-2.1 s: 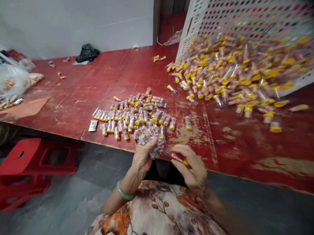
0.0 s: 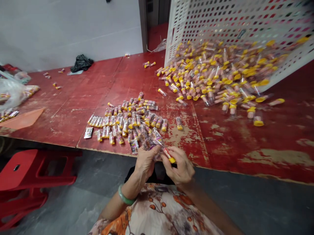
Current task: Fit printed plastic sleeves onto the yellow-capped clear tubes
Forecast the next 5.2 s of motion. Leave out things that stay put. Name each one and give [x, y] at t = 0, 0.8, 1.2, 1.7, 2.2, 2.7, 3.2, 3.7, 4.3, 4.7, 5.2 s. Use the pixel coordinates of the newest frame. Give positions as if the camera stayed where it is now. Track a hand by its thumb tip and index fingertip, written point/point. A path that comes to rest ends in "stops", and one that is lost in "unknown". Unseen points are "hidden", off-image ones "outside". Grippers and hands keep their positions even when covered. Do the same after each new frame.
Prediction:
bunch of printed plastic sleeves: [150, 144] [150, 145] [149, 146] [149, 143] [149, 145] [149, 146] [144, 142] [120, 122] [136, 135] [142, 140] [143, 141]
yellow-capped clear tube: [167, 154] [161, 143] [158, 142] [158, 140] [159, 141] [160, 142] [154, 138] hidden hidden hidden hidden
yellow-capped clear tube: [162, 92] [162, 92] [162, 92] [162, 92] [162, 92] [162, 92] [162, 92] [159, 91] [164, 136] [162, 149] [171, 149]
left hand: [161, 145]/[157, 141] [161, 146]/[158, 141] [160, 145]/[158, 140] [159, 143]/[157, 139] [160, 145]/[160, 141] [161, 148]/[159, 143] [154, 141]/[154, 141] [128, 120]/[129, 127] [144, 135]/[145, 133] [156, 142]/[153, 137] [155, 139]/[151, 134]
right hand: [164, 156]/[167, 150] [158, 150]/[164, 142] [158, 149]/[160, 143] [163, 147]/[159, 139] [167, 151]/[163, 146] [167, 151]/[163, 147] [164, 149]/[160, 144] [158, 92]/[159, 91] [171, 138]/[164, 131] [159, 146]/[159, 146] [171, 145]/[170, 145]

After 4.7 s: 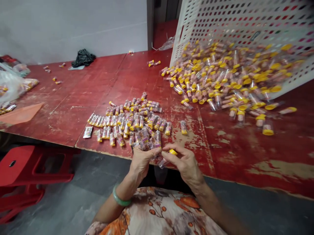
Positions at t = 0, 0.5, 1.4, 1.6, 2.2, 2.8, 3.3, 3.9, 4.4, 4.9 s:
bunch of printed plastic sleeves: [146, 145] [147, 146] [153, 149] [150, 148] [152, 149] [157, 151] [154, 152] [141, 140] [115, 129] [155, 137]
yellow-capped clear tube: [168, 158] [179, 158] [178, 170] [168, 161] [172, 165] [171, 158] [166, 153] [150, 138] hidden hidden
yellow-capped clear tube: [186, 104] [186, 104] [186, 104] [186, 104] [186, 104] [186, 104] [186, 104] [186, 104] [185, 104] [185, 149]
left hand: [161, 149]/[157, 142] [160, 145]/[156, 138] [160, 145]/[158, 144] [157, 143]/[156, 142] [159, 144]/[156, 141] [171, 157]/[168, 151] [169, 156]/[165, 148] [153, 142]/[151, 142] [122, 122]/[124, 126] [164, 139]/[161, 135]
right hand: [164, 154]/[164, 152] [177, 153]/[176, 153] [174, 170]/[181, 165] [171, 169]/[172, 165] [170, 167]/[175, 162] [172, 164]/[176, 155] [173, 161]/[169, 158] [167, 150]/[164, 144] [181, 103]/[182, 101] [185, 143]/[181, 141]

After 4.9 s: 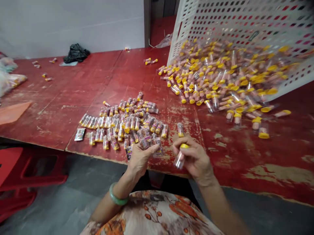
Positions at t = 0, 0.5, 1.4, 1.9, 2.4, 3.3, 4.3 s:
bunch of printed plastic sleeves: [150, 143] [147, 149] [145, 150] [145, 149] [145, 147] [147, 158] [145, 151]
yellow-capped clear tube: [181, 156] [168, 168] [166, 173] [165, 173] [164, 173] [159, 167] [153, 157]
left hand: [159, 145]/[156, 140] [157, 149]/[153, 145] [155, 146]/[154, 148] [155, 145]/[154, 147] [155, 145]/[155, 145] [162, 165]/[159, 158] [157, 155]/[155, 150]
right hand: [181, 149]/[177, 147] [165, 157]/[166, 161] [168, 173]/[169, 174] [169, 174]/[170, 177] [166, 171]/[169, 169] [165, 169]/[164, 164] [166, 165]/[163, 161]

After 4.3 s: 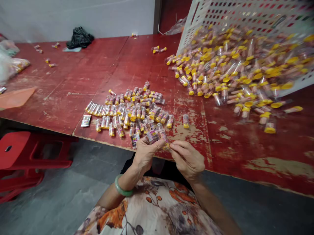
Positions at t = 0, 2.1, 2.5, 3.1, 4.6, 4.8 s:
bunch of printed plastic sleeves: [153, 136] [107, 109] [114, 130] [142, 139] stops
yellow-capped clear tube: hidden hidden hidden [158, 129] [164, 151] [162, 151]
left hand: [165, 140]/[162, 135] [114, 106]/[117, 110] [116, 126]/[119, 127] [149, 137]/[151, 138] [149, 136]/[148, 135] [151, 138]/[149, 138]

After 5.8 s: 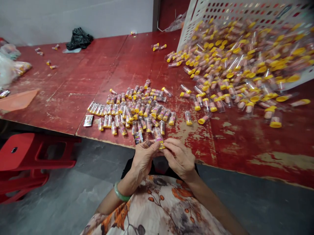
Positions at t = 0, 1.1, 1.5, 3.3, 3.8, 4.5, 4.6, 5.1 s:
bunch of printed plastic sleeves: [148, 143] [136, 135] [111, 132] [107, 109] [156, 132] [155, 137] [155, 138] hidden
yellow-capped clear tube: [159, 138] [149, 127] [139, 114] hidden hidden hidden hidden hidden
yellow-capped clear tube: [204, 119] [204, 119] [204, 119] [203, 119] [193, 131] [178, 143] [179, 144] [171, 148]
left hand: [160, 143]/[160, 142] [141, 131]/[146, 134] [117, 126]/[120, 128] [117, 105]/[122, 108] [164, 129]/[163, 130] [160, 133]/[158, 137] [158, 132]/[154, 137] [155, 131]/[157, 135]
right hand: [166, 149]/[164, 143] [150, 132]/[148, 114] [135, 115]/[135, 108] [203, 115]/[210, 113] [194, 136]/[189, 131] [167, 140]/[171, 140] [172, 144]/[171, 140] [172, 152]/[171, 143]

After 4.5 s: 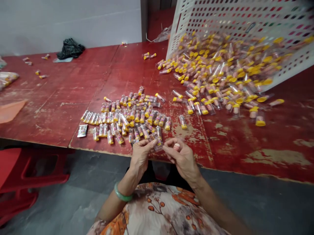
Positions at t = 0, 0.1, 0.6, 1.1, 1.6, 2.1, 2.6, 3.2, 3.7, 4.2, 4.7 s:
yellow-capped clear tube: [176, 149] [176, 150] [169, 155] [166, 155] [160, 152] [162, 145] [165, 145] [179, 144] [180, 136] [167, 123] hidden
printed plastic sleeve: hidden hidden [157, 148] [155, 142] [154, 143] [161, 142] [164, 142] [177, 142] [178, 135] [168, 122] hidden
left hand: [158, 140]/[155, 144] [155, 140]/[151, 145] [152, 138]/[154, 142] [158, 143]/[154, 143] [158, 145]/[153, 144] [166, 153]/[163, 148] [168, 152]/[169, 148] [183, 150]/[182, 147] [186, 139]/[185, 141] [148, 148]/[120, 137] [136, 133]/[118, 122]
right hand: [165, 147]/[168, 146] [170, 151]/[169, 146] [171, 159]/[169, 150] [165, 159]/[165, 151] [158, 158]/[158, 148] [168, 152]/[168, 151] [173, 154]/[171, 149] [186, 155]/[184, 149] [187, 143]/[182, 143] [166, 127]/[170, 115] [143, 121]/[144, 109]

